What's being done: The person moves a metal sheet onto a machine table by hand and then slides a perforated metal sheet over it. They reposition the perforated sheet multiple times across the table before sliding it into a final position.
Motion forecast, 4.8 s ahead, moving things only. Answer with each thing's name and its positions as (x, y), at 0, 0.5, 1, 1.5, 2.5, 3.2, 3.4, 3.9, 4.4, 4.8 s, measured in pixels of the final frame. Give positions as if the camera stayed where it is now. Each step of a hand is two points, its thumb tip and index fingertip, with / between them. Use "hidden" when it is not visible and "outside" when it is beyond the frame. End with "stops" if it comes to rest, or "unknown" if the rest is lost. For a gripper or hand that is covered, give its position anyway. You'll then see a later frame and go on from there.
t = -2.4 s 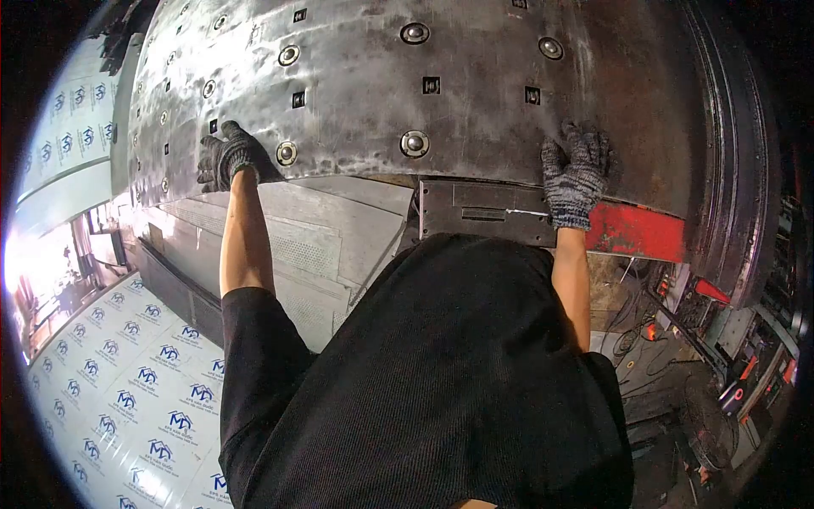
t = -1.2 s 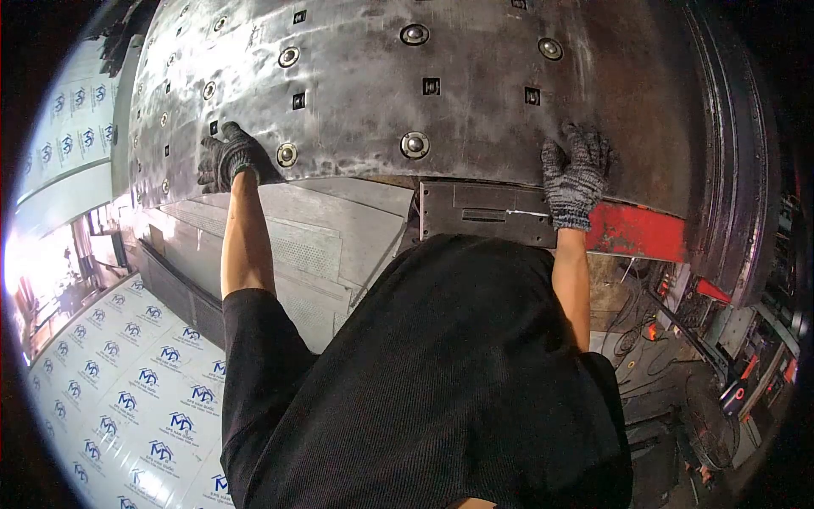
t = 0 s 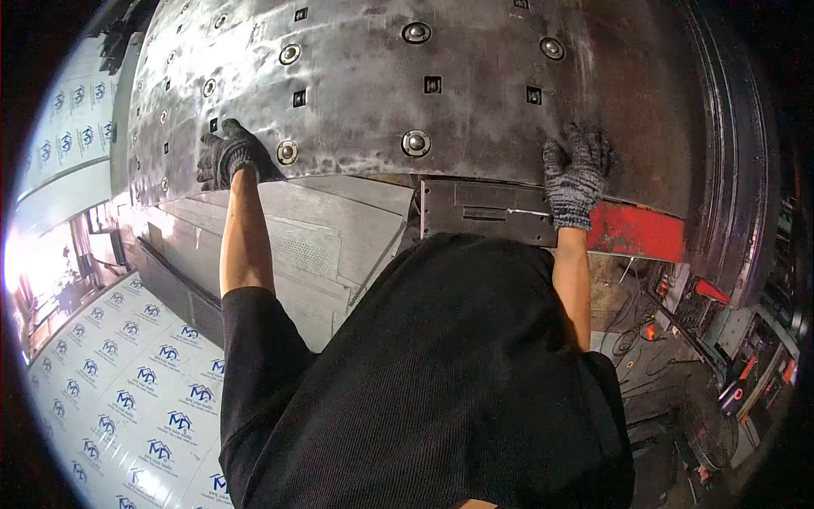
left hand: (226, 120)/(201, 141) (226, 120)/(200, 141) (224, 120)/(199, 141) (225, 120)/(199, 139) (214, 148)/(195, 174) stops
right hand: (547, 145)/(568, 125) (550, 144)/(569, 127) (550, 144)/(569, 126) (551, 145)/(567, 128) (541, 136)/(560, 112) (527, 121)/(543, 102) (528, 118)/(542, 99) (531, 118)/(544, 103) (538, 121)/(547, 110) (535, 118)/(540, 120)

